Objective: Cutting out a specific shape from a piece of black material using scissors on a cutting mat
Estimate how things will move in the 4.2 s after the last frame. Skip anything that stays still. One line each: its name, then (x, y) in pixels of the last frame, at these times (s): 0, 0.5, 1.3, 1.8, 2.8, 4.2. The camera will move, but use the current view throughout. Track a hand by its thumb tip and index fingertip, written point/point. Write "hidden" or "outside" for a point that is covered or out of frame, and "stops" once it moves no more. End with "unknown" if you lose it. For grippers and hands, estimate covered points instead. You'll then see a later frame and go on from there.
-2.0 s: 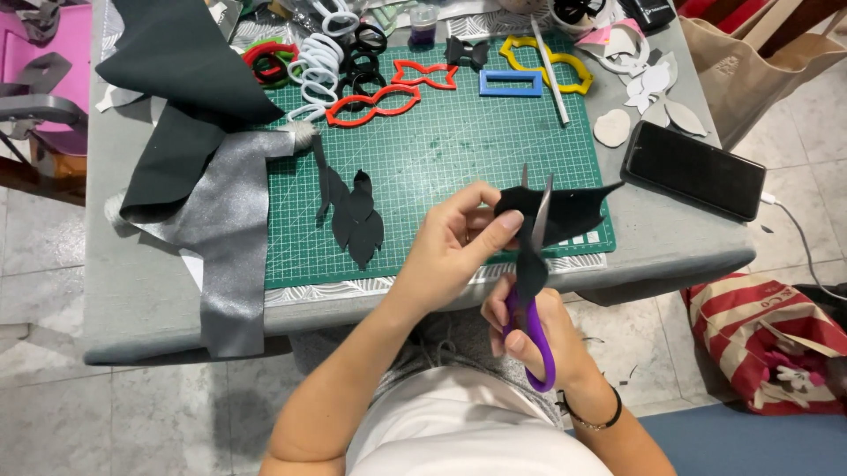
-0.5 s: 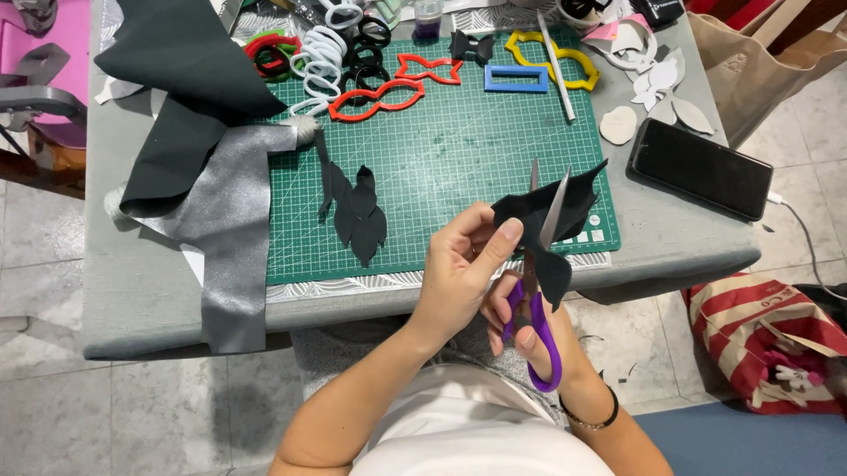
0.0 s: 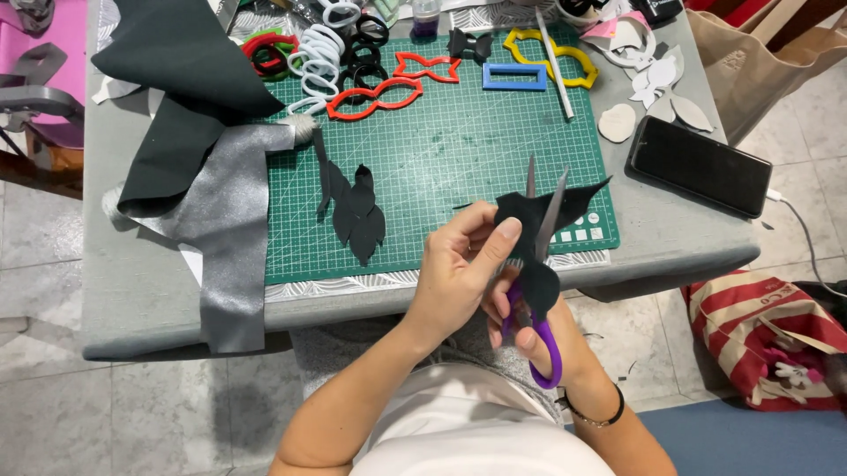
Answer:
purple-handled scissors: (536, 275) (538, 275) (544, 285) (540, 285) (545, 291) (550, 284)
black material sheet with traced outlines: (549, 216) (559, 221) (557, 235) (551, 236) (545, 246) (542, 249)
left hand: (509, 225)/(513, 239) (509, 220)/(513, 234) (518, 229)/(520, 245) (524, 225)/(526, 240) (526, 236)/(520, 249) (527, 239)/(538, 240)
right hand: (522, 343)/(499, 317) (514, 338)/(508, 329) (521, 351)/(521, 340) (520, 357)/(510, 331) (536, 352)/(531, 339) (536, 370)/(530, 336)

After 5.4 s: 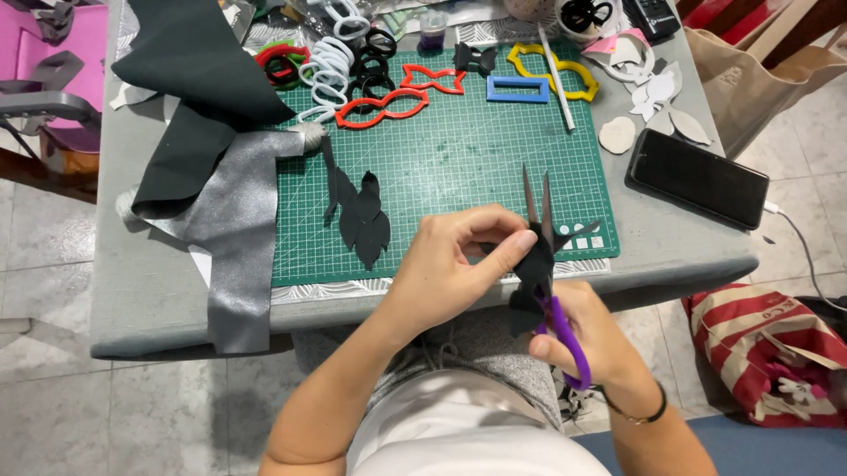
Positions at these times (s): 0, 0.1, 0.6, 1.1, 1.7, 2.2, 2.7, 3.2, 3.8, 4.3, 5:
purple-handled scissors: (549, 284) (545, 283) (527, 264) (573, 245) (611, 266) (587, 272) (612, 208) (615, 239) (539, 290) stops
black material sheet with traced outlines: (540, 257) (534, 258) (529, 231) (473, 210) (478, 212) (530, 202) (527, 225) (518, 223) (519, 205) (527, 203) (526, 204)
black bow-shaped cutout: hidden hidden hidden (415, 193) (372, 190) stops
left hand: (523, 236)/(533, 240) (521, 231)/(531, 236) (514, 214)/(522, 221) (422, 169)/(420, 173) (512, 156)/(518, 120) (515, 136)/(504, 144) (507, 258)/(497, 235) (504, 231)/(493, 233) (522, 232)/(503, 241) (525, 236)/(505, 248) (530, 221)/(525, 195)
right hand: (520, 349)/(539, 335) (511, 341)/(524, 331) (489, 304)/(499, 307) (536, 276)/(543, 287) (564, 287)/(577, 303) (543, 297)/(562, 308) (547, 221)/(580, 234) (587, 281)/(573, 271) (517, 342)/(522, 330) (526, 341)/(532, 330) (519, 341)/(536, 340)

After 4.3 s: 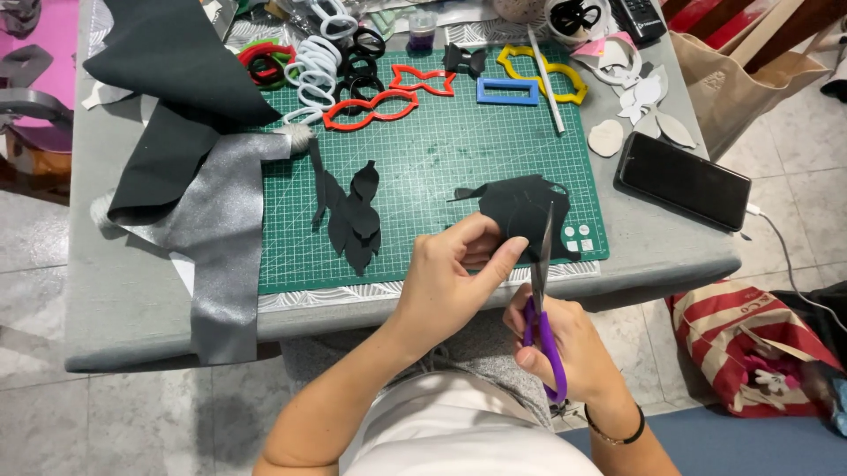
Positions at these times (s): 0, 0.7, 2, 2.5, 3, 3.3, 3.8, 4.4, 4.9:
purple-handled scissors: (539, 299) (539, 301) (552, 298) (547, 299) (550, 302) (554, 301) stops
black material sheet with traced outlines: (521, 212) (521, 213) (493, 193) (486, 201) (503, 188) (502, 180) (504, 175) (518, 173) (525, 174)
left hand: (520, 246)/(500, 258) (525, 232)/(519, 205) (539, 249)/(467, 259) (541, 253)/(496, 265) (529, 245)/(498, 194) (537, 250)/(504, 229) (529, 256)/(500, 205) (537, 258)/(493, 238) (534, 257)/(518, 203)
right hand: (521, 352)/(526, 339) (514, 352)/(530, 348) (538, 352)/(523, 332) (534, 350)/(515, 328) (532, 349)/(530, 349) (544, 352)/(524, 332) (545, 355)/(544, 350) (557, 359)/(547, 346) (555, 366)/(543, 343)

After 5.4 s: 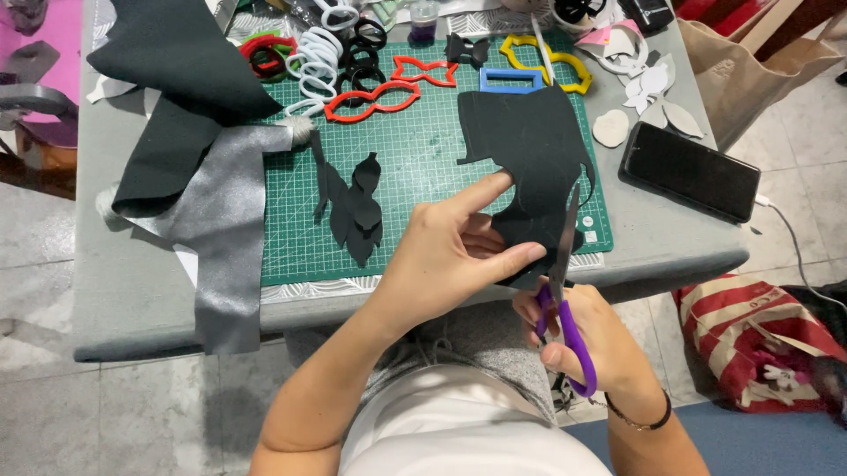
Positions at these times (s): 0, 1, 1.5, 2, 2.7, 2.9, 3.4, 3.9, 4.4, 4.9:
purple-handled scissors: (556, 291) (560, 293) (567, 293) (572, 296) (557, 298) (549, 301) (545, 303) (545, 303) (551, 295) (556, 300)
black material sheet with traced outlines: (531, 163) (550, 160) (554, 160) (560, 165) (543, 171) (531, 170) (523, 171) (520, 173) (508, 183) (514, 187)
left hand: (537, 254)/(522, 189) (531, 265)/(530, 188) (531, 268)/(532, 189) (528, 273)/(533, 193) (527, 263)/(520, 202) (528, 261)/(513, 209) (524, 263)/(504, 213) (532, 258)/(501, 243) (529, 243)/(502, 218) (529, 247)/(505, 225)
right hand: (550, 356)/(544, 334) (562, 358)/(554, 338) (568, 358)/(580, 340) (568, 363)/(590, 342) (557, 363)/(555, 343) (536, 354)/(536, 340) (523, 348)/(536, 339) (520, 349)/(532, 340) (536, 353)/(509, 326) (539, 366)/(520, 325)

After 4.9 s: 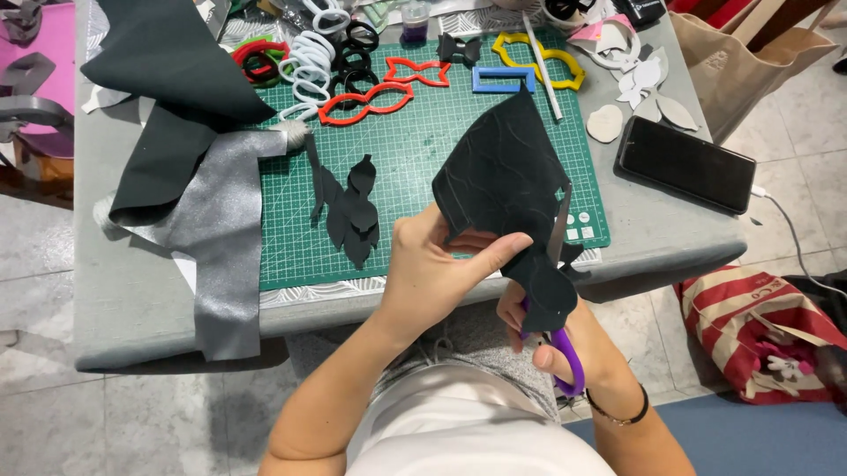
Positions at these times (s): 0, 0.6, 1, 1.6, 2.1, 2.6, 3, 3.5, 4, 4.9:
black material sheet with traced outlines: (506, 185) (491, 191) (494, 182) (503, 185) (521, 192) (531, 199) (536, 203) (545, 214) (549, 220) (562, 228)
left hand: (522, 244)/(498, 223) (519, 239)/(496, 224) (519, 234)/(493, 229) (520, 240)/(490, 214) (525, 245)/(505, 207) (529, 253)/(519, 193) (525, 258)/(521, 177) (528, 266)/(533, 177) (524, 272)/(532, 177) (526, 282)/(551, 182)
right hand: (536, 363)/(517, 323) (528, 347)/(502, 321) (514, 343)/(513, 330) (526, 345)/(518, 332) (536, 345)/(501, 327) (548, 359)/(523, 354) (543, 356)/(549, 345) (555, 361)/(544, 336) (555, 362)/(570, 345) (564, 368)/(581, 342)

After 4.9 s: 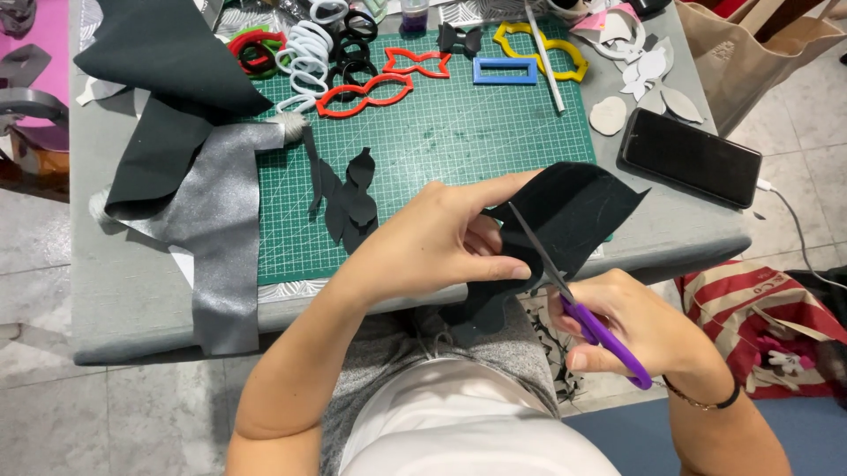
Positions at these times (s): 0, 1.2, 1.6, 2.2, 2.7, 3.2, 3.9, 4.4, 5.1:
purple-handled scissors: (565, 291) (543, 292) (548, 290) (549, 280) (552, 280) (554, 282) (546, 265) (526, 255) (546, 273)
black material sheet with traced outlines: (562, 222) (538, 214) (554, 208) (570, 220) (572, 226) (573, 228) (568, 201) (547, 201) (534, 204)
left hand: (526, 277)/(552, 174) (529, 254)/(522, 154) (526, 247)/(524, 244) (510, 225)/(511, 226) (513, 225)/(516, 228) (513, 227)/(516, 231) (503, 265)/(519, 204) (520, 220)/(505, 235) (514, 207)/(506, 224)
right hand: (564, 364)/(581, 337) (519, 343)/(506, 346) (527, 335)/(499, 319) (533, 353)/(546, 329) (534, 351)/(548, 324) (535, 350)/(556, 331) (514, 323)/(525, 319) (485, 288)/(502, 294) (534, 336)/(540, 321)

